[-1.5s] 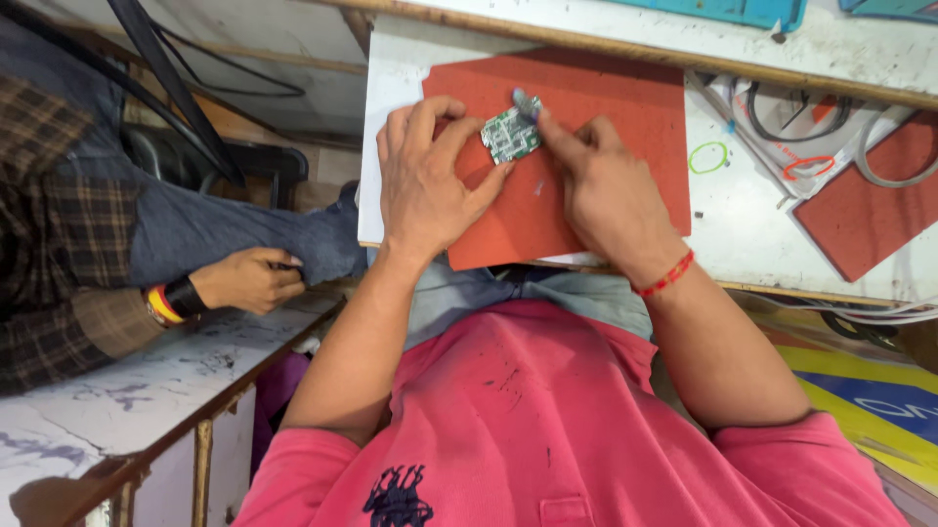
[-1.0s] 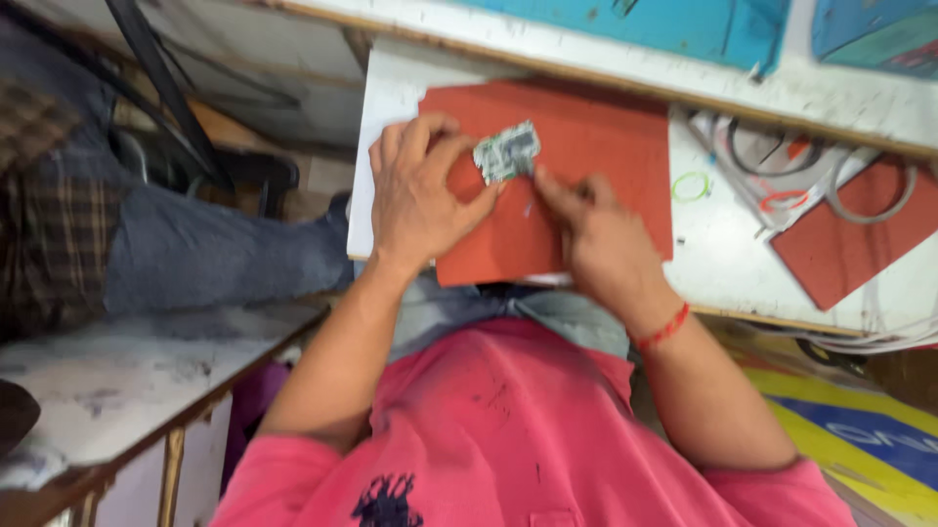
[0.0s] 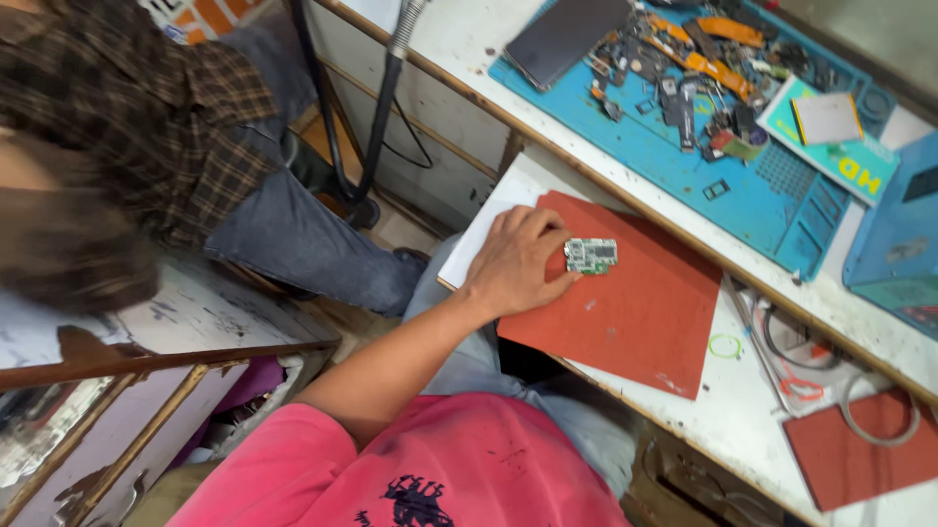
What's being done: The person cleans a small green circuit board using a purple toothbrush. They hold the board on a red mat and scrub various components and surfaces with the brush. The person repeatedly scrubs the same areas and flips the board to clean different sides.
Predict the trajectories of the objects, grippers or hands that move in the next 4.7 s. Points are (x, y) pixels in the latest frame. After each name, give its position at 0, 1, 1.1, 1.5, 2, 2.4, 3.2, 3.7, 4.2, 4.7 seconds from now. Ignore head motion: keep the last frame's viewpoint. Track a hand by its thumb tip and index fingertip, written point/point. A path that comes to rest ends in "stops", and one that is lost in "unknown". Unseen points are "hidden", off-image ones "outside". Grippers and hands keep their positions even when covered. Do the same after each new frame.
small green circuit board: (591, 256) (585, 260) (590, 259) (584, 257) (585, 263) (590, 281) (587, 278) (596, 272) (601, 273) (592, 276)
purple toothbrush: hidden (651, 281) (608, 286) (608, 267) (591, 304) (600, 297) (599, 310) (589, 290) (594, 269) (580, 296)
left hand: (573, 278)/(569, 240) (571, 286)/(565, 249) (573, 287)/(567, 247) (568, 281)/(564, 243) (566, 288)/(567, 252) (563, 300)/(569, 265) (568, 305)/(561, 265) (571, 287)/(568, 256) (572, 288)/(566, 254) (569, 296)/(573, 255)
right hand: (782, 359)/(803, 329) (661, 332)/(654, 292) (621, 324)/(617, 289) (615, 311)/(607, 271) (607, 346)/(598, 303) (613, 333)/(599, 291) (614, 334)/(606, 301) (616, 332)/(598, 288) (609, 310)/(599, 274) (599, 341)/(594, 303)

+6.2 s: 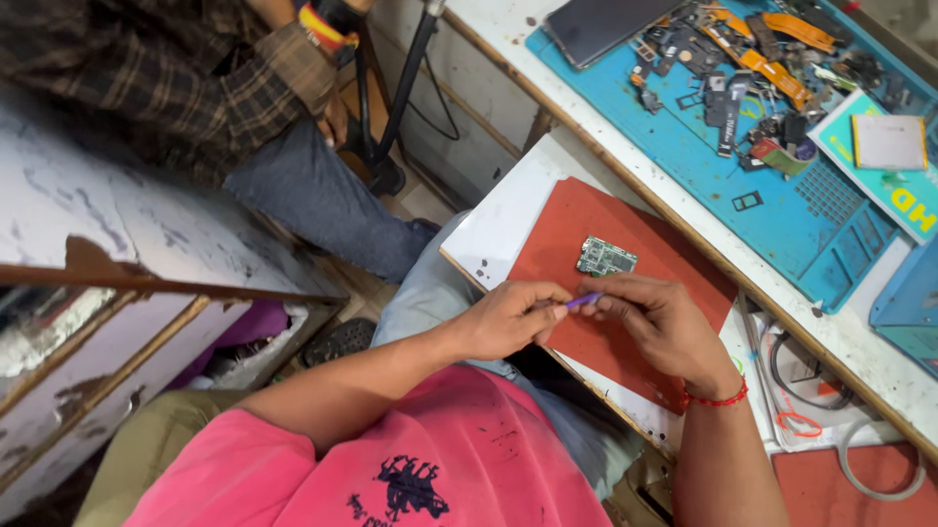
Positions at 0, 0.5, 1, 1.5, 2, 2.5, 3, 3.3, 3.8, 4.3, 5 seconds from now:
purple toothbrush: (582, 300) (570, 281) (566, 268) (576, 281) (584, 247) (580, 274) (590, 251) (580, 253) (568, 265) (582, 274) (591, 263)
left hand: (569, 309)/(572, 317) (539, 307)/(561, 282) (526, 313)/(550, 273) (531, 314)/(563, 274) (538, 290)/(567, 246) (535, 309)/(567, 272) (546, 286)/(572, 247) (538, 290)/(564, 249) (517, 301)/(553, 260) (530, 305)/(567, 269) (543, 298)/(575, 259)
right hand: (604, 303)/(584, 284) (618, 278)/(617, 257) (613, 281)/(624, 248) (617, 282)/(622, 249) (615, 280)/(626, 260) (617, 283)/(625, 260) (620, 281)/(628, 262) (621, 284)/(624, 258) (614, 282)/(624, 254) (617, 285)/(627, 256) (609, 283)/(629, 252)

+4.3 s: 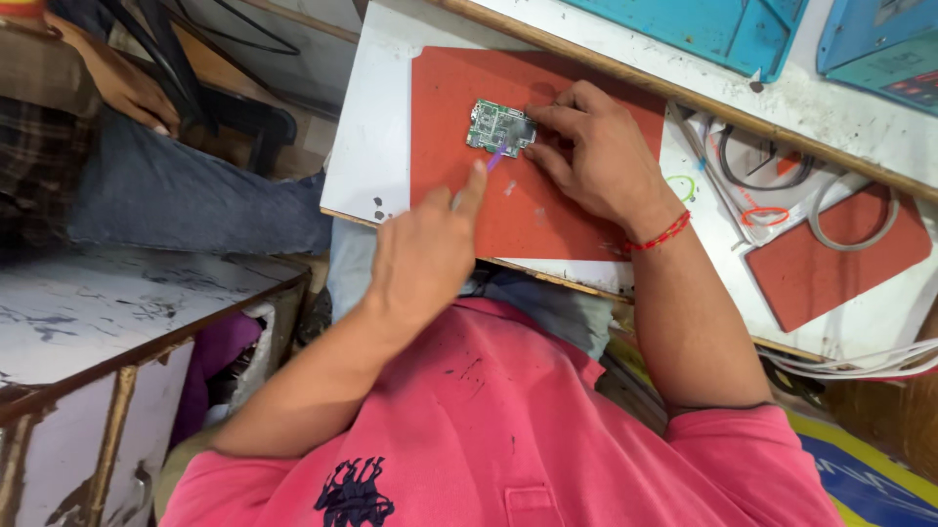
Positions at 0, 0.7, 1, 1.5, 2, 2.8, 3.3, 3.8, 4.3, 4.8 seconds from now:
purple toothbrush: (491, 162) (496, 144) (471, 177) (458, 135) (473, 142) (456, 135) (473, 130) (465, 141) (471, 151) (470, 167)
left hand: (452, 224)/(473, 164) (464, 208)/(477, 148) (437, 240)/(449, 183) (434, 208)/(442, 141) (440, 208)/(456, 144) (431, 210)/(439, 140) (447, 201)/(453, 136) (436, 215)/(444, 147) (441, 221)/(452, 157) (434, 241)/(449, 171)

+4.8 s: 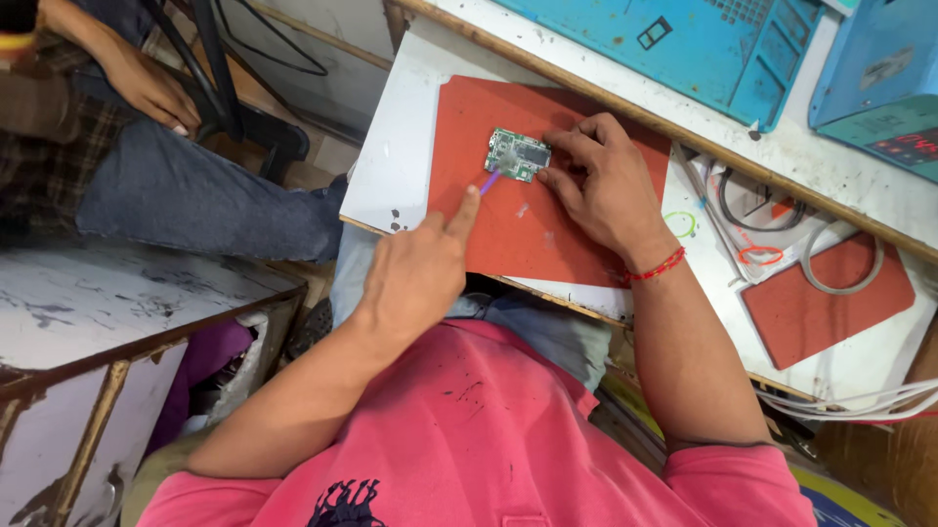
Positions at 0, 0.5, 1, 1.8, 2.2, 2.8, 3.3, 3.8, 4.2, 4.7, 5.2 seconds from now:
purple toothbrush: (487, 184) (498, 146) (516, 172) (504, 182) (485, 165) (496, 188) (480, 163) (495, 164) (479, 176) (494, 174) (495, 186)
left hand: (444, 252)/(467, 187) (460, 215)/(478, 151) (482, 225)/(500, 170) (464, 240)/(483, 184) (450, 230)/(464, 168) (447, 253)/(475, 192) (443, 229)/(459, 167) (456, 230)/(476, 169) (442, 245)/(459, 180) (459, 233)/(477, 176) (459, 242)/(475, 189)

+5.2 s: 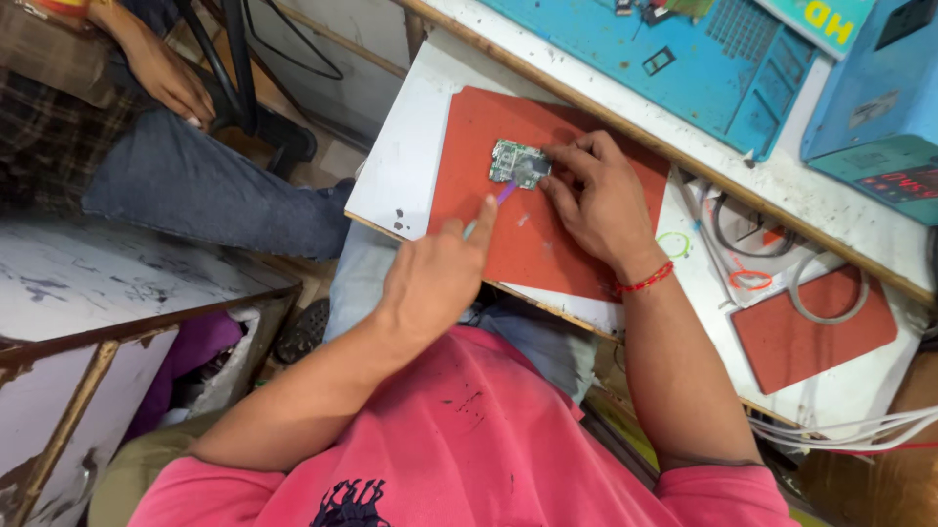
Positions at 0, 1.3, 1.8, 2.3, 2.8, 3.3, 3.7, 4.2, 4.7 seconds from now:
purple toothbrush: (503, 195) (517, 189) (502, 174) (505, 185) (511, 195) (500, 180) (489, 175) (494, 175) (486, 170)
left hand: (464, 247)/(483, 196) (474, 244)/(499, 190) (463, 233)/(481, 177) (460, 241)/(487, 187) (470, 244)/(492, 193) (463, 229)/(489, 181) (457, 223)/(473, 184) (454, 225)/(477, 181) (448, 221)/(470, 176)

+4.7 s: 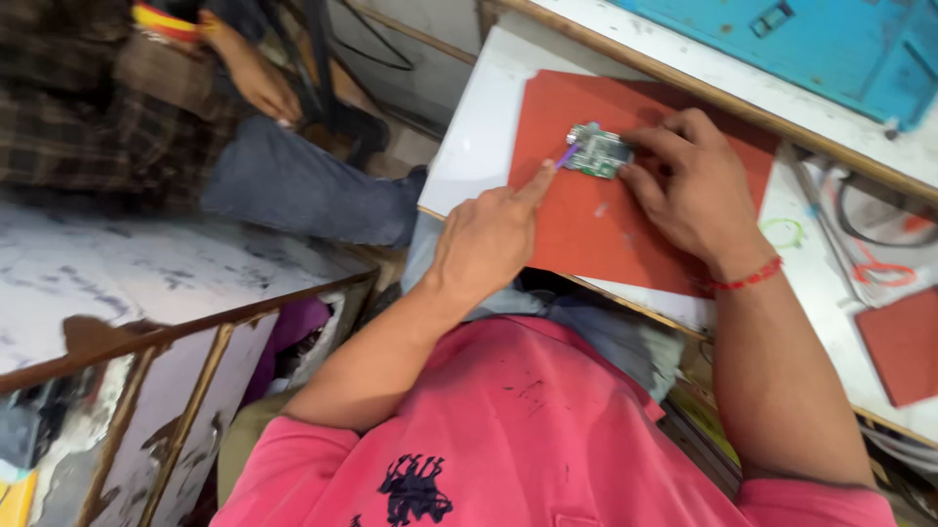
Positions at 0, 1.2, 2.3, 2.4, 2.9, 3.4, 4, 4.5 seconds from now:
small green circuit board: (598, 151) (614, 163) (613, 158) (611, 156) (615, 162) (615, 162) (610, 164) (634, 151)
purple toothbrush: (563, 158) (703, 162) (622, 176) (641, 153) (617, 183) (620, 182) (624, 160) (618, 187)
left hand: (523, 212)/(546, 166) (601, 193)/(593, 147) (598, 194)/(586, 149) (599, 196)/(587, 147) (601, 200)/(578, 165) (599, 198)/(574, 156) (601, 203)/(579, 150) (597, 202)/(580, 148)
right hand: (625, 171)/(630, 139) (706, 203)/(703, 184) (666, 217)/(642, 166) (661, 225)/(633, 175) (657, 231)/(632, 178) (666, 223)/(638, 176) (656, 220)/(627, 172) (654, 234)/(624, 187)

